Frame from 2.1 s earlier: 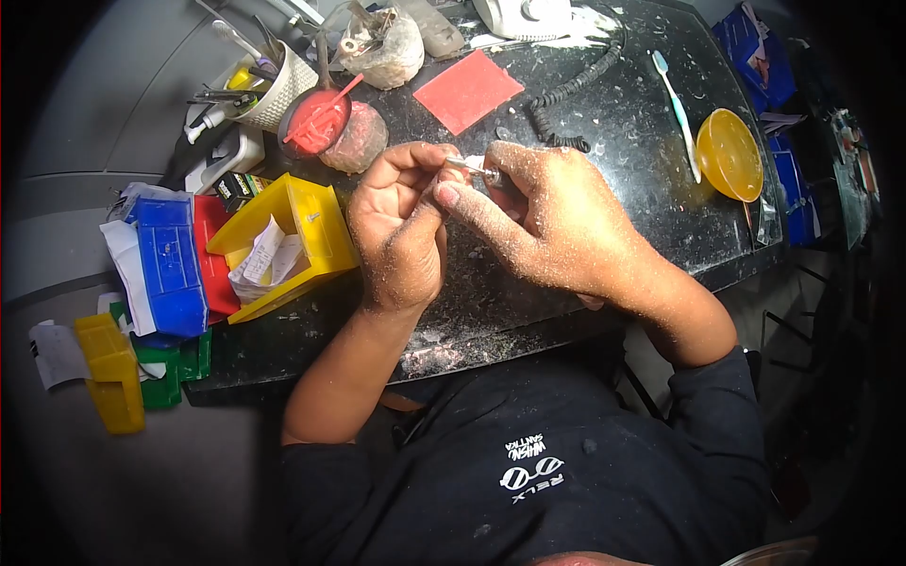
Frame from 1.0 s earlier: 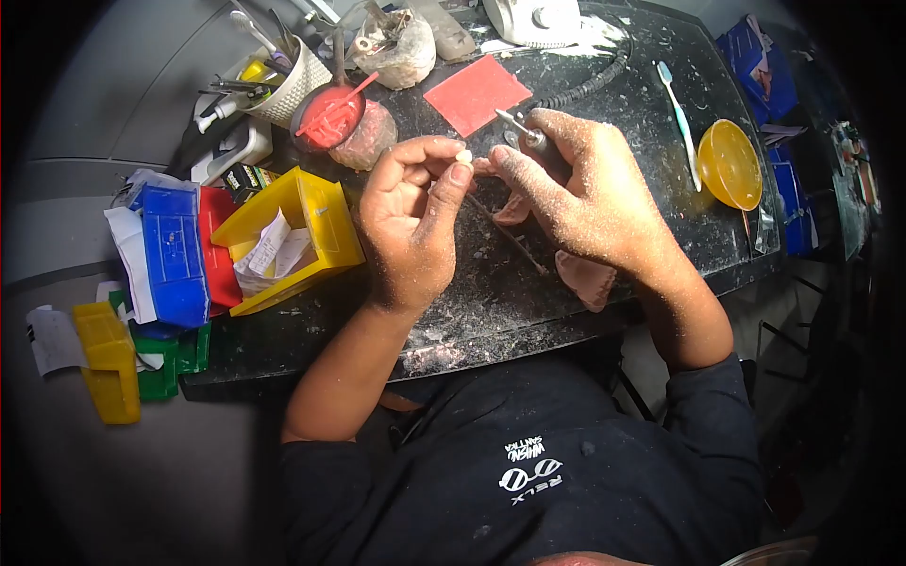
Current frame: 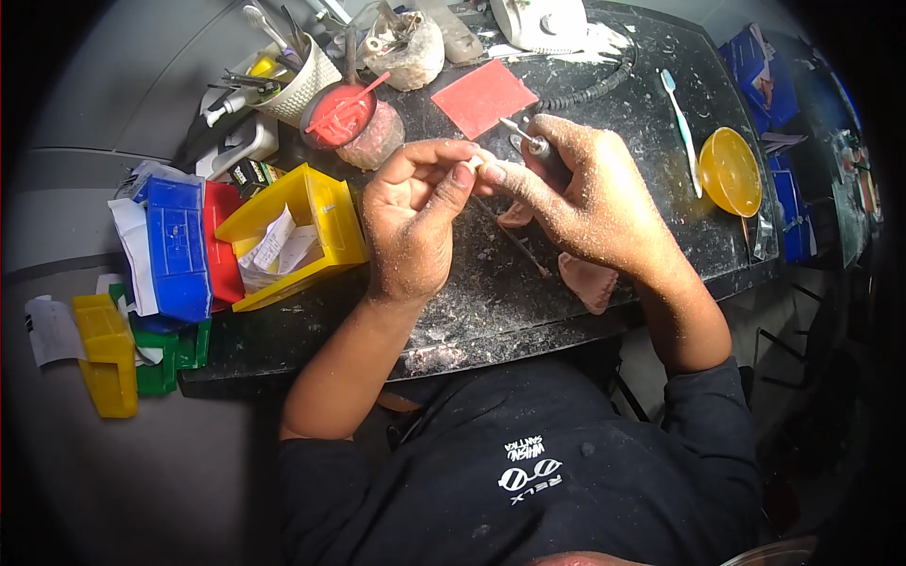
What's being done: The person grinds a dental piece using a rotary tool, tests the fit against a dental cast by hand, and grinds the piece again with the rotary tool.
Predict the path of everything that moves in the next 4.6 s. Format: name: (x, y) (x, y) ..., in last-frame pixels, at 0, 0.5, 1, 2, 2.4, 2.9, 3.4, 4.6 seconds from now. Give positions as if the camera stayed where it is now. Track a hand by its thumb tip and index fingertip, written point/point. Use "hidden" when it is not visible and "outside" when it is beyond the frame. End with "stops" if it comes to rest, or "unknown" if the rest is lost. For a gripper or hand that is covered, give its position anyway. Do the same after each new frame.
rotary grinding handpiece: (539, 147) (514, 174) (507, 182) (505, 179) (506, 178) (504, 186) (510, 178) (509, 181)
left hand: (465, 168)/(468, 146) (459, 173)/(424, 160) (461, 177)/(404, 183) (454, 175)/(406, 183) (455, 176)/(405, 188) (456, 178)/(410, 190) (456, 173)/(403, 191) (461, 172)/(416, 187)
right hand: (492, 174)/(540, 175) (469, 200)/(530, 206) (467, 196)/(525, 213) (465, 196)/(522, 212) (468, 198)/(522, 210) (464, 204)/(520, 211) (469, 199)/(525, 206) (475, 191)/(521, 208)

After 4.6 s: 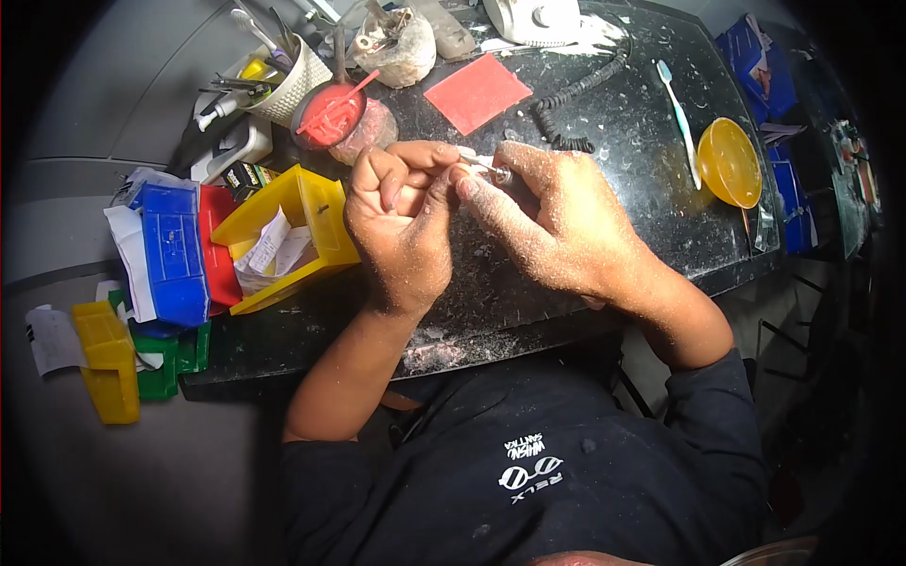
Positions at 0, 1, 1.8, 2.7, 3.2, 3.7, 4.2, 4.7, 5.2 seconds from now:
left hand: (453, 169)/(408, 186) (449, 168)/(401, 186) (452, 171)/(395, 183) (454, 169)/(404, 185) (447, 166)/(419, 194) (452, 167)/(422, 198) (456, 166)/(420, 177) (454, 165)/(404, 193) (450, 168)/(397, 188)

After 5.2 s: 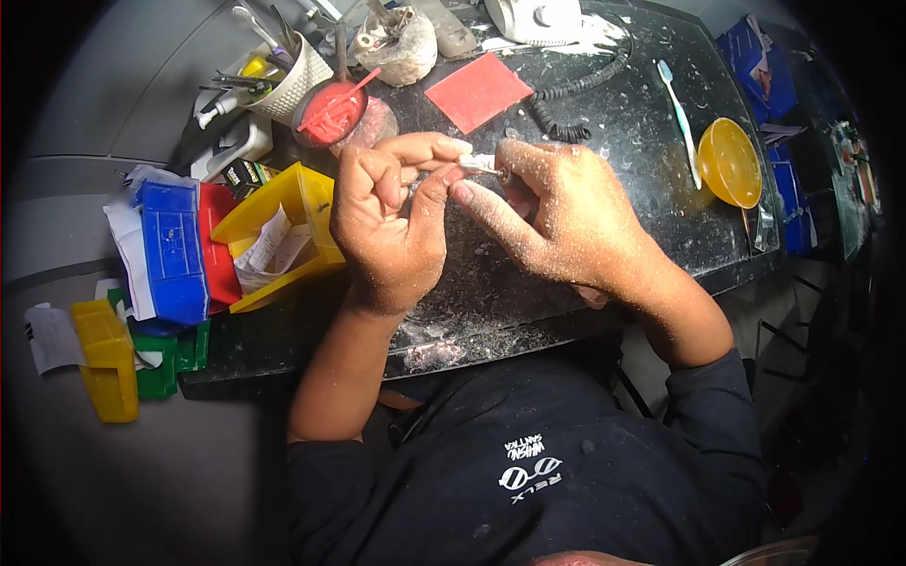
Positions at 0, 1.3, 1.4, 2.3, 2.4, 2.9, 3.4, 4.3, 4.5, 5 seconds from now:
rotary grinding handpiece: (504, 177) (506, 170) (505, 177) (509, 170) (505, 184) (534, 146) (538, 146) (542, 153) (543, 154) (524, 156)
left hand: (451, 166)/(398, 186) (453, 165)/(393, 172) (453, 166)/(392, 175) (453, 167)/(391, 171) (448, 166)/(389, 173) (448, 166)/(392, 170) (459, 167)/(402, 168) (466, 174)/(458, 151) (469, 173)/(455, 148) (458, 173)/(444, 150)
right hand: (468, 201)/(522, 197) (465, 205)/(521, 200) (465, 205)/(521, 200) (474, 203)/(527, 196) (469, 220)/(517, 204) (488, 179)/(523, 168) (497, 179)/(501, 153) (502, 178)/(498, 145) (501, 181)/(500, 150) (485, 199)/(509, 167)

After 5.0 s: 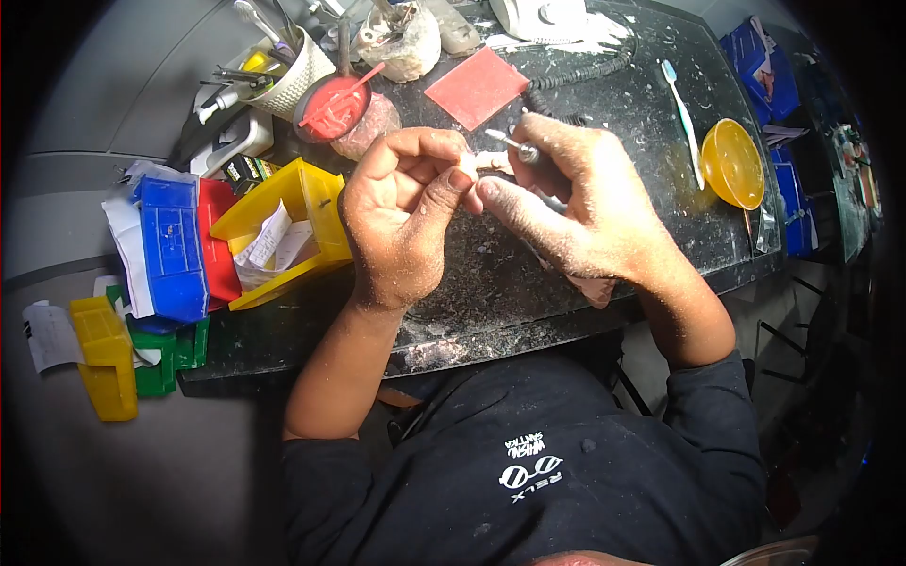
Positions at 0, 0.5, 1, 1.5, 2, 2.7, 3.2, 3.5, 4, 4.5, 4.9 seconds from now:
rotary grinding handpiece: (529, 154) (511, 168) stops
right hand: (490, 197)/(514, 165) (470, 200)/(528, 201) stops

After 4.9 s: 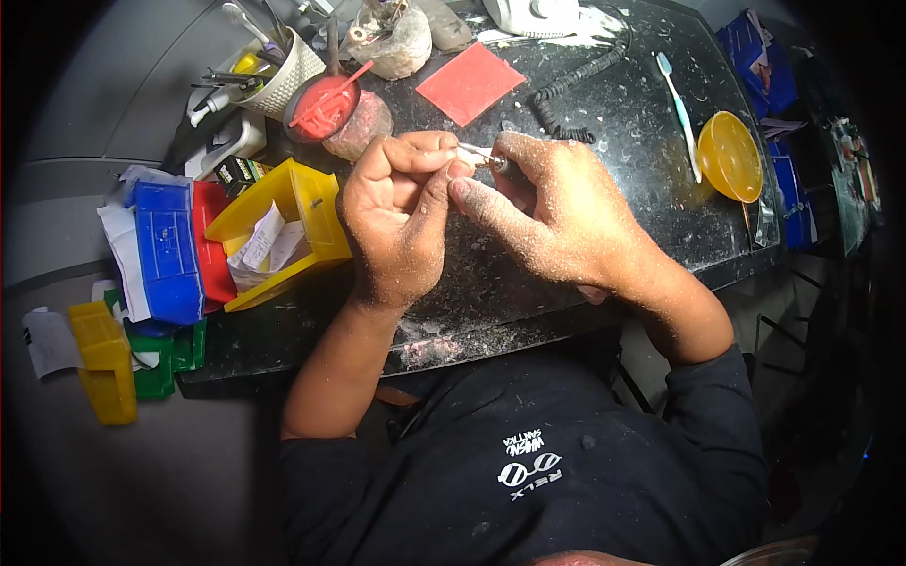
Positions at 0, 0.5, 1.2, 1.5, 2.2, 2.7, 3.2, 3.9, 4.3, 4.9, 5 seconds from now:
rotary grinding handpiece: (500, 164) (514, 157) (504, 166) (504, 168) (509, 172) (508, 179) (530, 145) (534, 137) (530, 140) (504, 163) (503, 166)
left hand: (449, 170)/(436, 157) (461, 172)/(439, 149) (457, 170)/(436, 146) (455, 170)/(433, 142) (459, 183)/(425, 142) (459, 183)/(427, 142) (455, 165)/(456, 140) (447, 155)/(452, 139) (451, 158)/(448, 136) (443, 158)/(435, 148) (443, 158)/(435, 148)
right hand: (460, 189)/(521, 200) (469, 191)/(522, 190) (467, 195)/(521, 197) (462, 196)/(519, 199) (461, 204)/(528, 205) (464, 210)/(528, 211) (482, 166)/(517, 166) (487, 160)/(526, 161) (482, 168)/(519, 166) (467, 198)/(523, 194) (466, 200)/(523, 195)

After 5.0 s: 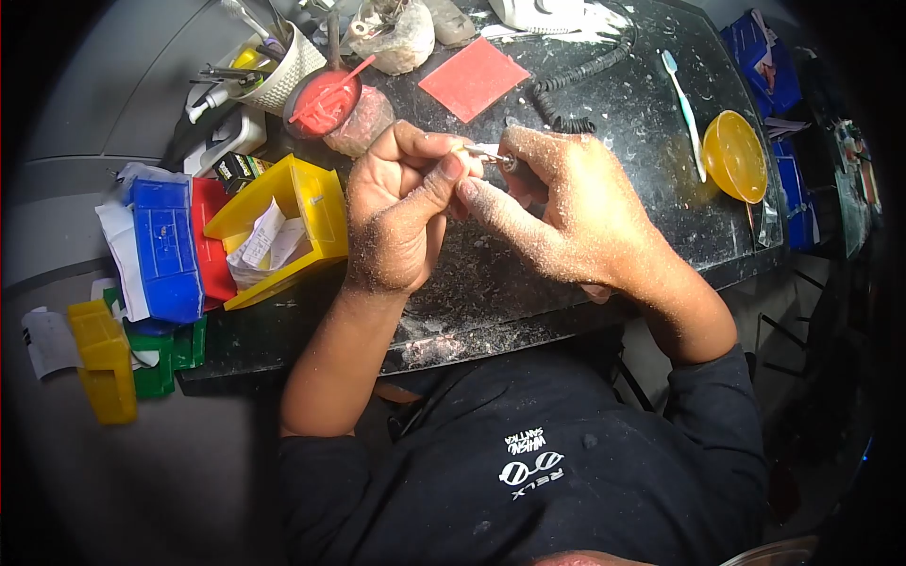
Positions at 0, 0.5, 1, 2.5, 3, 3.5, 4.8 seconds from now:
rotary grinding handpiece: (508, 163) (507, 162) (524, 144) (505, 160) (503, 160) (502, 165) (514, 157)
left hand: (447, 155)/(439, 144) (452, 155)/(452, 139) (452, 152)/(461, 136) (444, 144)/(446, 139) (444, 146)/(446, 137) (443, 151)/(443, 140) (456, 159)/(454, 133)
right hand: (470, 197)/(528, 193) (470, 192)/(529, 195) (484, 173)/(527, 171) (470, 181)/(518, 189) (471, 179)/(516, 186) (470, 182)/(518, 190) (469, 195)/(531, 189)

